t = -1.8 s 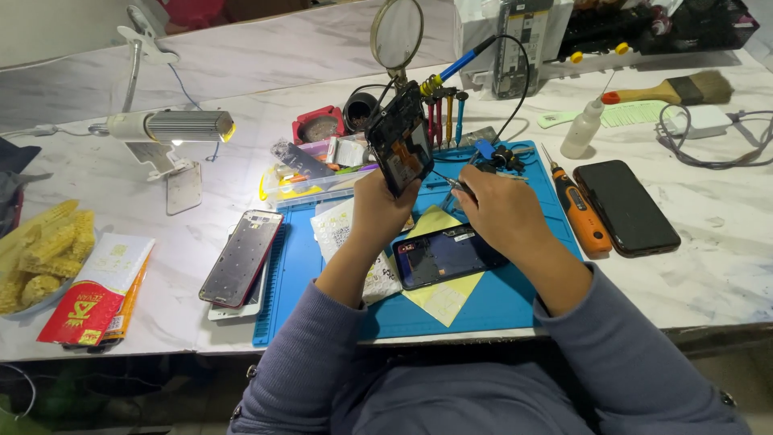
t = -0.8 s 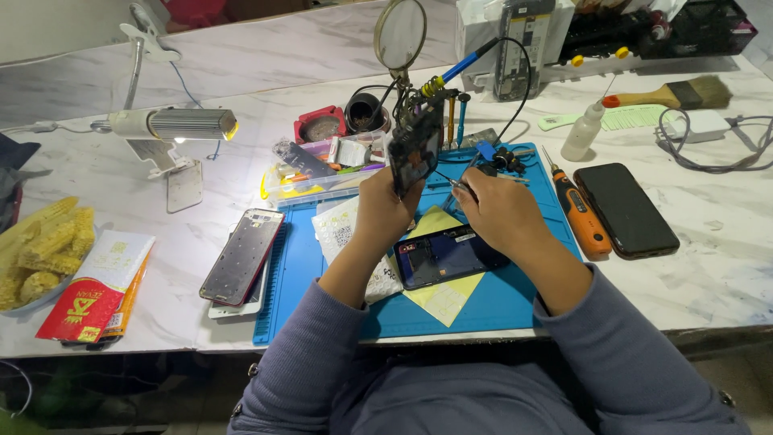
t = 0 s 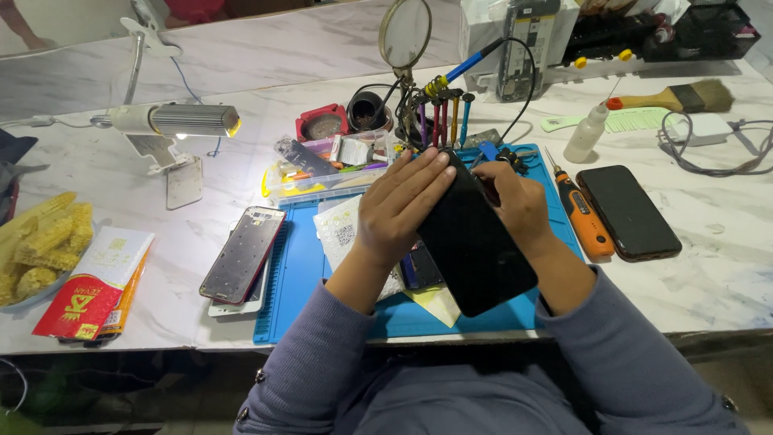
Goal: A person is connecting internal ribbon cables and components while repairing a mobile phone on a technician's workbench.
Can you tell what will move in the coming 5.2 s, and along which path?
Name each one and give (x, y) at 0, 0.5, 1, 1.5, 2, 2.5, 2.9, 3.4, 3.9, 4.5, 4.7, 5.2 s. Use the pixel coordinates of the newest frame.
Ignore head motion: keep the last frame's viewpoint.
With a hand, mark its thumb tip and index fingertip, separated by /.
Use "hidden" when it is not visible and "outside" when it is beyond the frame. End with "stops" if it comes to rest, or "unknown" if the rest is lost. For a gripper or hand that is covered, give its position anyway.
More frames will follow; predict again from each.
opened smartphone with exposed battery and orange ribbon cable: (471, 236) (468, 246) (400, 145) (395, 141) (410, 153) (463, 183) (463, 176) stops
black-handled metal tweezers: (487, 187) (484, 185) (455, 208) (471, 243) (467, 229) (499, 177) (487, 183) stops
left hand: (441, 187)/(459, 172) (436, 196)/(462, 178) (407, 175)/(408, 161) (416, 173)/(408, 160) (422, 189)/(403, 141) (454, 225)/(466, 154) (454, 224)/(457, 154) stops
right hand: (478, 173)/(471, 171) (485, 179)/(476, 176) (447, 207)/(447, 194) (467, 247)/(460, 236) (463, 236)/(455, 231) (467, 186)/(470, 182) (459, 193)/(466, 197) (462, 196)/(467, 200) stops

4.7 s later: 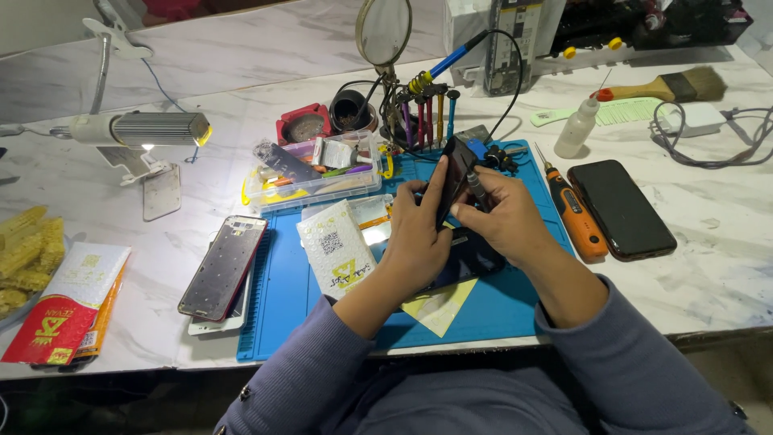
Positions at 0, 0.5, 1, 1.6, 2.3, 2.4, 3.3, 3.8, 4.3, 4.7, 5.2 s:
opened smartphone with exposed battery and orange ribbon cable: (454, 180) (456, 180) (456, 180) (457, 180) (456, 181) (456, 182) (460, 185) (429, 149) (353, 165) (367, 163) (370, 163)
black-handled metal tweezers: (477, 188) (479, 189) (479, 188) (480, 189) (479, 190) (479, 191) (484, 197) (483, 170) (433, 242) (452, 257) (455, 252)
left hand: (442, 226)/(440, 158) (443, 227)/(442, 157) (443, 228)/(443, 157) (442, 228)/(443, 157) (441, 229)/(443, 160) (441, 229)/(443, 160) (442, 233)/(450, 161) (418, 192)/(428, 124) (369, 182)/(349, 147) (381, 180)/(359, 147) (383, 179)/(364, 147)
right hand: (449, 206)/(458, 211) (452, 206)/(460, 212) (451, 206)/(460, 212) (450, 205)/(459, 210) (453, 207)/(460, 211) (454, 208)/(462, 211) (454, 210)/(464, 212) (455, 182)/(455, 176) (423, 248)/(416, 235) (446, 259)/(440, 256) (451, 254)/(445, 252)

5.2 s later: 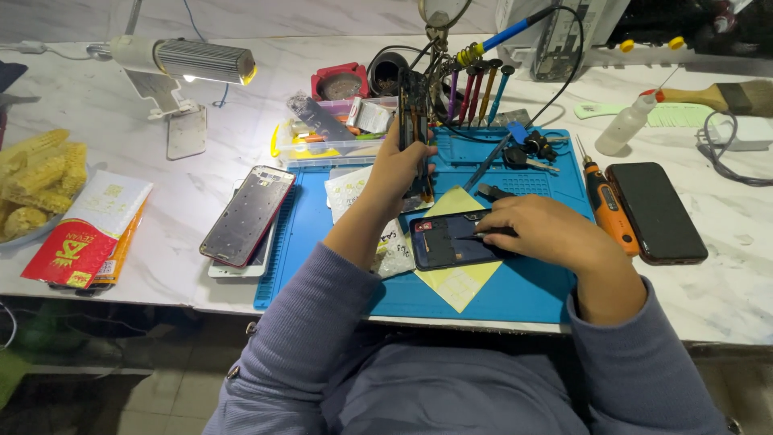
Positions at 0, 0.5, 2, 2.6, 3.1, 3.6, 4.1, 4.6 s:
opened smartphone with exposed battery and orange ribbon cable: (414, 130) (422, 135) (436, 145) stops
black-handled metal tweezers: (489, 233) (497, 218) hidden hidden hidden (464, 207) (465, 208) hidden
left hand: (427, 149)/(409, 113) (416, 126)/(443, 131) (412, 122)/(456, 135) (413, 121)/(455, 135) (412, 121)/(451, 138) stops
right hand: (486, 234)/(479, 232) (482, 216)/(475, 212) (474, 208)/(440, 195) (475, 209)/(438, 199) (480, 210)/(440, 198) (475, 214)/(459, 204) stops

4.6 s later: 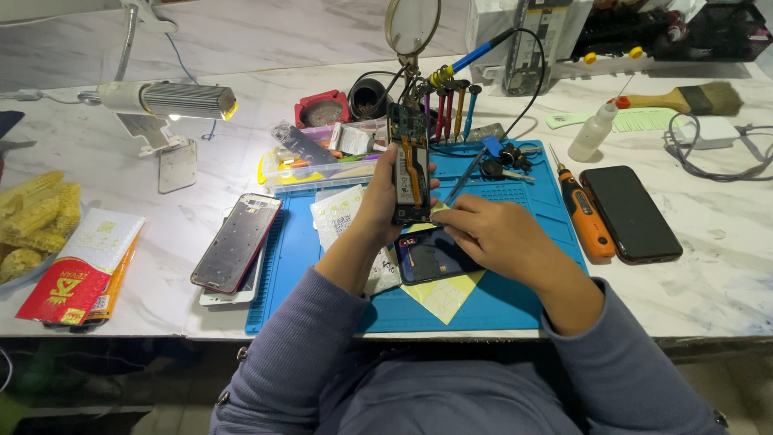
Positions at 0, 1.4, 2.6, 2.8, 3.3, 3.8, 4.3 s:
black-handled metal tweezers: hidden (435, 227) (436, 227) (447, 230) (437, 228) (440, 226) (473, 230)
left hand: (392, 145)/(429, 158) (401, 150)/(433, 165) (406, 151)/(433, 162) (404, 153)/(431, 163) (403, 152)/(432, 165) (406, 152)/(436, 165) (399, 150)/(436, 165)
right hand: (449, 224)/(437, 221) (448, 230)/(448, 227) (448, 228)/(446, 224) (450, 236)/(447, 225) (448, 228)/(448, 226) (448, 224)/(451, 223) (471, 222)/(468, 216)

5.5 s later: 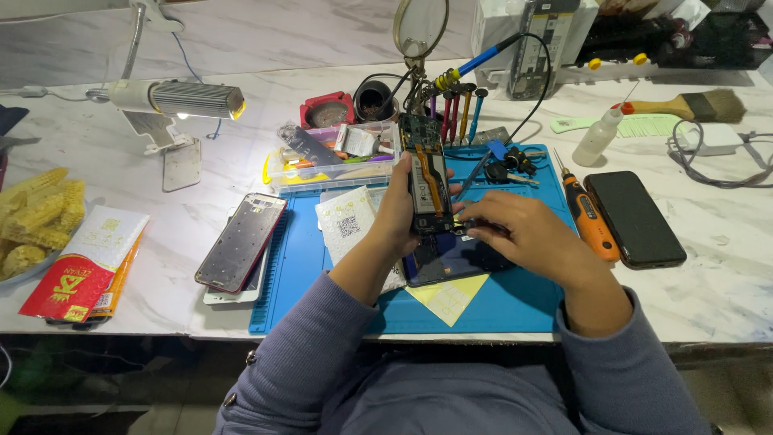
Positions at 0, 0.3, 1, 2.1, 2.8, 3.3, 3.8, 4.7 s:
right hand: (467, 228)/(459, 219) (458, 234)/(437, 211) (450, 238)/(428, 217) (453, 230)/(427, 218) (453, 232)/(430, 221) (453, 232)/(434, 224) (458, 229)/(442, 213) (451, 232)/(441, 230)

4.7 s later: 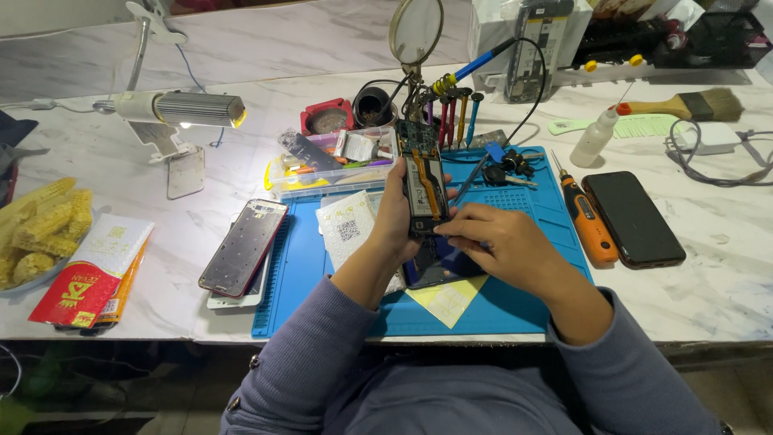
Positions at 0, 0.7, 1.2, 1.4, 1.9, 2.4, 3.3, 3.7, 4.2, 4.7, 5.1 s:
opened smartphone with exposed battery and orange ribbon cable: (423, 179) (424, 179) (423, 177) (421, 176) (421, 175) (422, 175) (424, 176) (426, 176) (426, 177) (417, 173) (406, 167)
black-handled metal tweezers: hidden hidden hidden (444, 234) (445, 234) (446, 235) (458, 239) (459, 241) (460, 242) (451, 231) (485, 226)
left hand: (396, 161)/(437, 166) (402, 163)/(442, 175) (405, 163)/(441, 178) (405, 162)/(438, 175) (408, 162)/(433, 172) (407, 162)/(435, 171) (411, 165)/(423, 165) (410, 162)/(436, 168) (412, 164)/(429, 166) (399, 158)/(434, 166) (384, 149)/(423, 156)
right hand: (448, 234)/(438, 232) (453, 236)/(441, 238) (459, 239)/(446, 240) (457, 243)/(453, 237) (454, 243)/(456, 241) (457, 239)/(456, 240) (452, 252)/(455, 236) (452, 255)/(447, 232) (453, 250)/(454, 239) (454, 234)/(454, 230) (484, 232)/(483, 222)

